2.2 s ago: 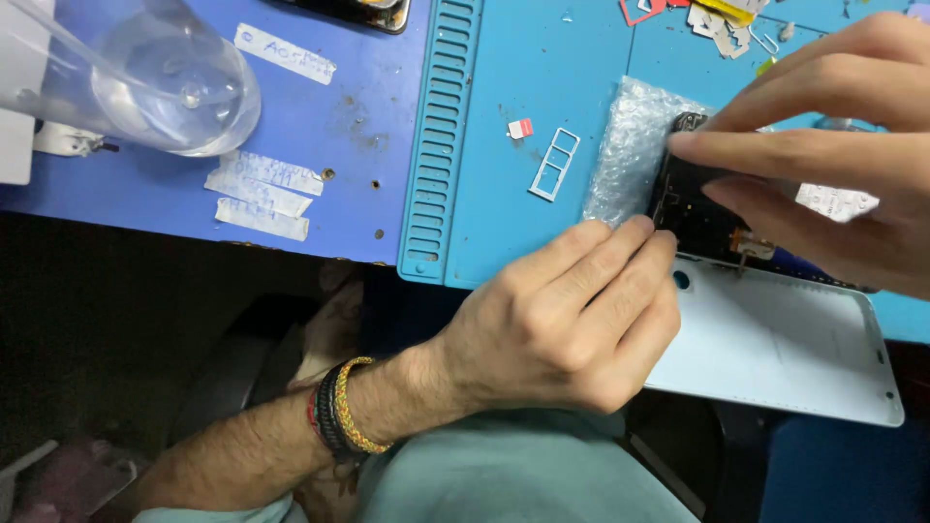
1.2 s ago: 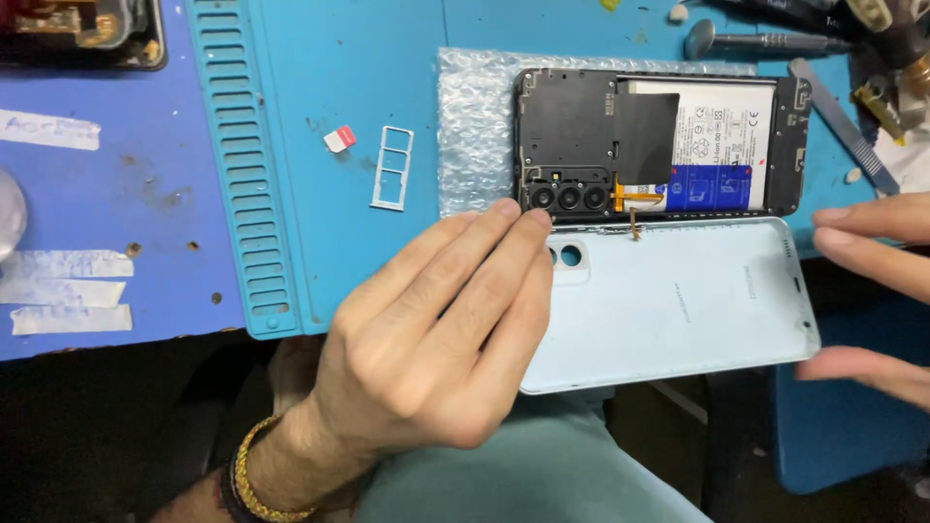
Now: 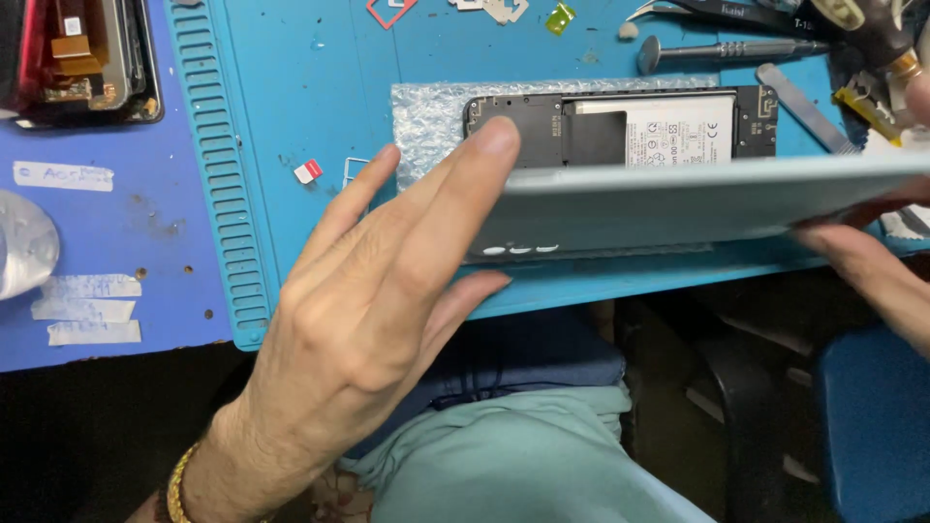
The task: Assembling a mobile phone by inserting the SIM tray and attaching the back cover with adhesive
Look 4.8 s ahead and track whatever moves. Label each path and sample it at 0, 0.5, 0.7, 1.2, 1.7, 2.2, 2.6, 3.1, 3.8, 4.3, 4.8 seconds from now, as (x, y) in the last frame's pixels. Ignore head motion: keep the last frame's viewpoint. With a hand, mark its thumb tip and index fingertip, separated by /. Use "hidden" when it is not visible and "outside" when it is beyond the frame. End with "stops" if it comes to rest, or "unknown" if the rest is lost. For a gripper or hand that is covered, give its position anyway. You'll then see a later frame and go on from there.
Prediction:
light blue phone back cover: (683, 208) (634, 162) (627, 166) (629, 167) (717, 168) (741, 174) (746, 209) outside outside outside outside
black phone body: (622, 142) hidden hidden hidden hidden hidden (739, 111) hidden hidden hidden hidden
left hand: (509, 259)/(484, 179) (510, 283)/(474, 76) (513, 289)/(496, 80) (510, 275)/(511, 96) (671, 257)/(689, 108) (696, 251)/(730, 79) (806, 158)/(803, 110) outside outside outside outside
right hand: (799, 229)/(784, 198) (774, 246)/(806, 72) (772, 271)/(810, 70) (756, 262)/(745, 100) (781, 269)/(771, 193) (750, 279)/(763, 243) (764, 234)/(857, 116) outside outside outside outside

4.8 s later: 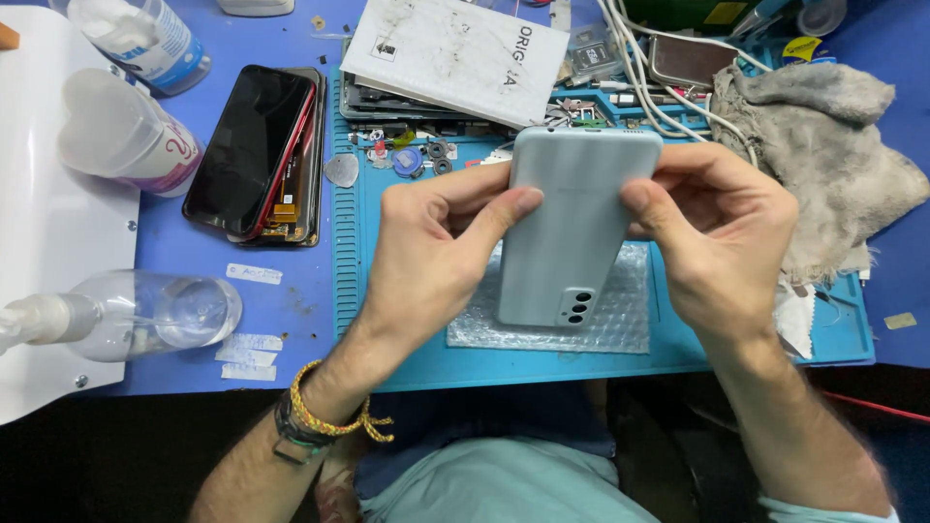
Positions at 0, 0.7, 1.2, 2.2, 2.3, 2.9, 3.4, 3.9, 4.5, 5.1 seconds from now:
light blue phone back cover: (573, 227) (568, 257) (585, 263) (559, 264) (557, 261) (570, 274) (557, 276) (560, 279) (564, 307) (611, 275)
black phone body: hidden hidden hidden (559, 247) (558, 241) (567, 263) (556, 268) (559, 270) (564, 287) (613, 258)
left hand: (533, 195)/(544, 170) (517, 163)/(541, 166) (517, 184)/(542, 178) (523, 253)/(528, 244) (524, 247)/(533, 238) (520, 276)/(512, 261) (539, 285)/(545, 261) (535, 290)/(545, 258) (533, 304)/(552, 297) (528, 273)/(534, 270)
right hand: (625, 182)/(637, 168) (619, 195)/(634, 189) (619, 190)/(629, 176) (563, 256)/(575, 252) (562, 252)/(572, 244) (586, 277)/(588, 255) (571, 272)/(570, 255) (586, 270)/(585, 253) (577, 299)/(580, 295) (687, 294)/(720, 227)

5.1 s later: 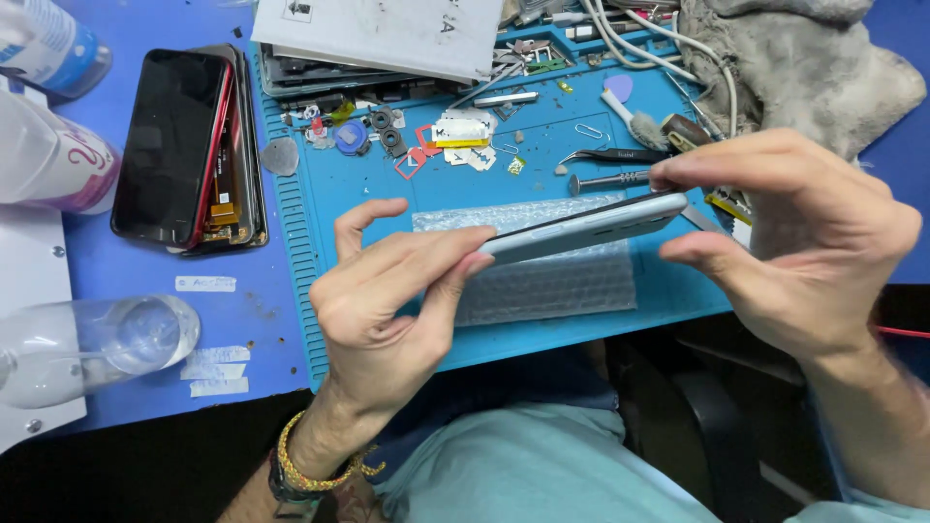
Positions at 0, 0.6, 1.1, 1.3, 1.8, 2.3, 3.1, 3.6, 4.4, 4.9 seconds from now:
light blue phone back cover: (574, 237) (566, 236) (566, 203) (582, 181) (593, 232) (587, 235) (512, 232) (487, 259) (518, 269) (528, 270)
black phone body: (574, 218) (562, 213) (577, 212) (584, 211) (606, 210) (585, 222) (510, 216) (482, 251) (518, 260) (525, 254)
left hand: (483, 248)/(487, 245) (478, 249)/(484, 244) (446, 236)/(450, 222) (455, 238)/(464, 220) (554, 256)/(561, 207) (547, 255)/(539, 239) (439, 270)/(424, 215) (432, 272)/(424, 224) (500, 278)/(493, 260) (512, 267)/(504, 267)
right hand: (659, 246)/(690, 166) (667, 183)/(663, 155) (665, 188)/(664, 57) (668, 156)/(696, 88) (612, 248)/(672, 131) (627, 247)/(653, 198) (535, 236)/(535, 215) (495, 258)/(502, 246) (527, 273)/(535, 248) (543, 262)/(554, 257)

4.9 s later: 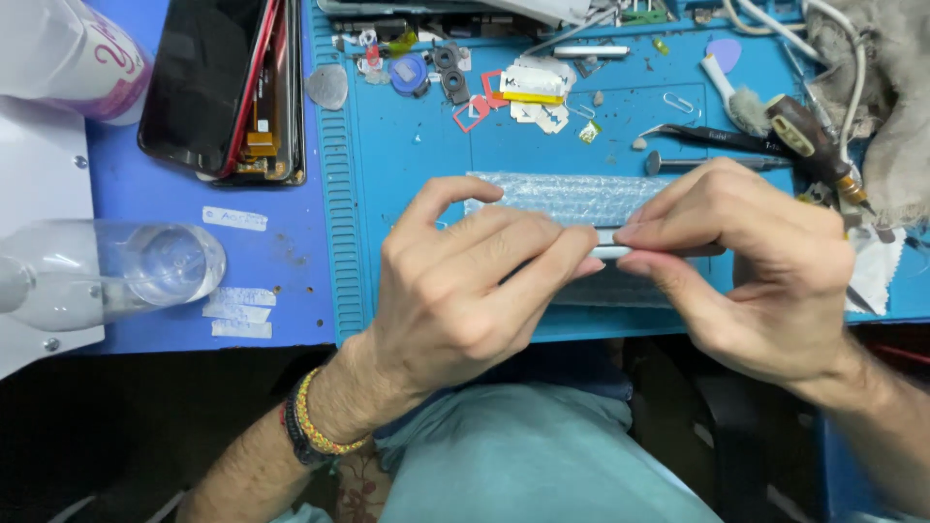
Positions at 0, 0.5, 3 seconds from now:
light blue phone back cover: (607, 253) (635, 251) (555, 246)
black phone body: (607, 234) (636, 241) hidden
left hand: (599, 250)/(584, 247) (595, 254)/(585, 239) (484, 279)/(490, 271)
right hand: (621, 245)/(634, 240) (684, 258)/(684, 236) unknown

